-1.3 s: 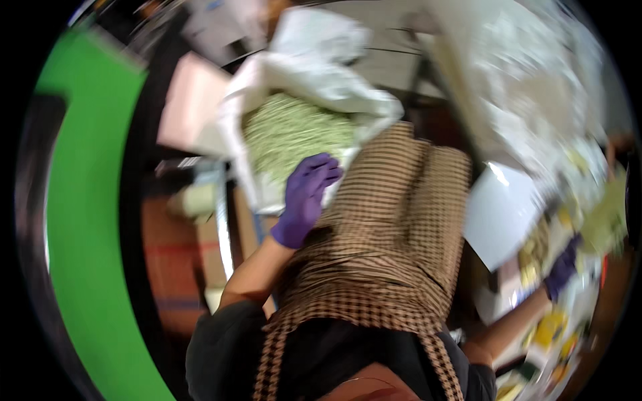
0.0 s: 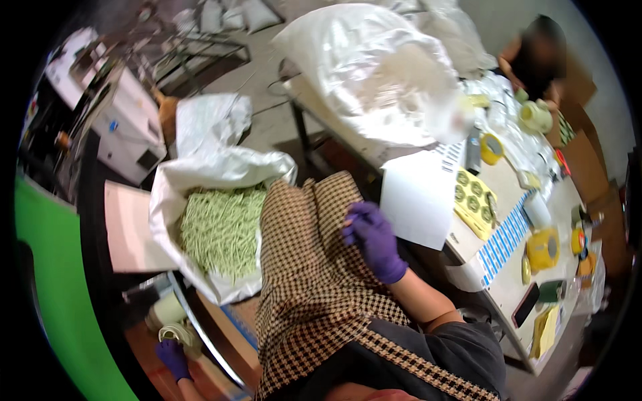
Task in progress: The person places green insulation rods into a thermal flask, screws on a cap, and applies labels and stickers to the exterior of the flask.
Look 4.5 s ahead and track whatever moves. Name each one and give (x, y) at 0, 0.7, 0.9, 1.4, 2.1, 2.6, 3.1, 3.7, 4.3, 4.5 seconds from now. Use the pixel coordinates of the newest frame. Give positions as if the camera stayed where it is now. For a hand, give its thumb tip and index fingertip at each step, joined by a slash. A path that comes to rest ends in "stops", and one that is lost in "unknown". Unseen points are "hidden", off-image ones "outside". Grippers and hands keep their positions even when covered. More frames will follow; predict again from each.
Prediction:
pale green thermal flask with handle: (181, 339) (268, 266) (259, 267) (244, 265) (212, 229) (251, 235) (250, 258) (248, 243) (251, 242) (257, 243)
small green insulation rod: (348, 224) (278, 264) (258, 263) hidden hidden hidden hidden hidden hidden hidden
translucent white sealing ring: hidden hidden hidden hidden hidden (403, 101) (254, 262) hidden hidden hidden
left hand: (181, 345)/(176, 345) (288, 286)/(243, 246) (276, 277)/(236, 248) (298, 283)/(272, 250) (232, 253)/(188, 221) (269, 246)/(238, 214) (277, 274)/(252, 241) (295, 262)/(284, 230) (301, 265)/(288, 230) (309, 273)/(293, 235)
right hand: (351, 221)/(348, 207) (285, 269)/(277, 248) (284, 278)/(274, 246) (288, 291)/(282, 274) (422, 115)/(421, 114) (397, 102)/(402, 104) (267, 270)/(263, 267) (288, 257)/(286, 254) (288, 260)/(290, 259) (297, 276)/(292, 274)

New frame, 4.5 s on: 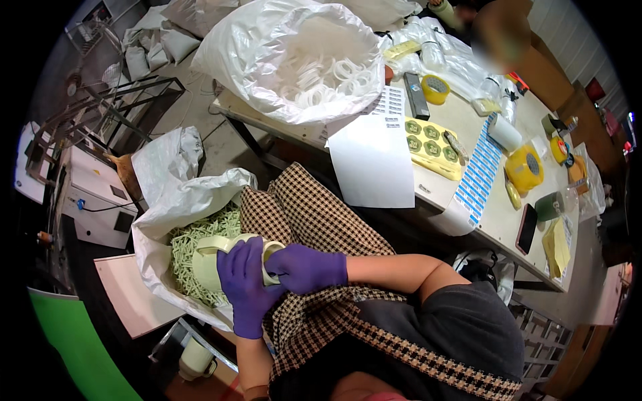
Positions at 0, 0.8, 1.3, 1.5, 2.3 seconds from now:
pale green thermal flask with handle: (233, 262) (286, 239) stops
small blue and white sticker: hidden (469, 220) (471, 217) (443, 213) (276, 203)
left hand: (291, 273)/(260, 243) (317, 298)/(338, 293) (316, 295)/(342, 290) (301, 279)/(331, 281) (311, 297)/(329, 289)
right hand: (281, 280)/(276, 279) (466, 228)/(473, 215) (468, 224)/(472, 221) (429, 211)/(432, 208) (285, 191)/(285, 158)

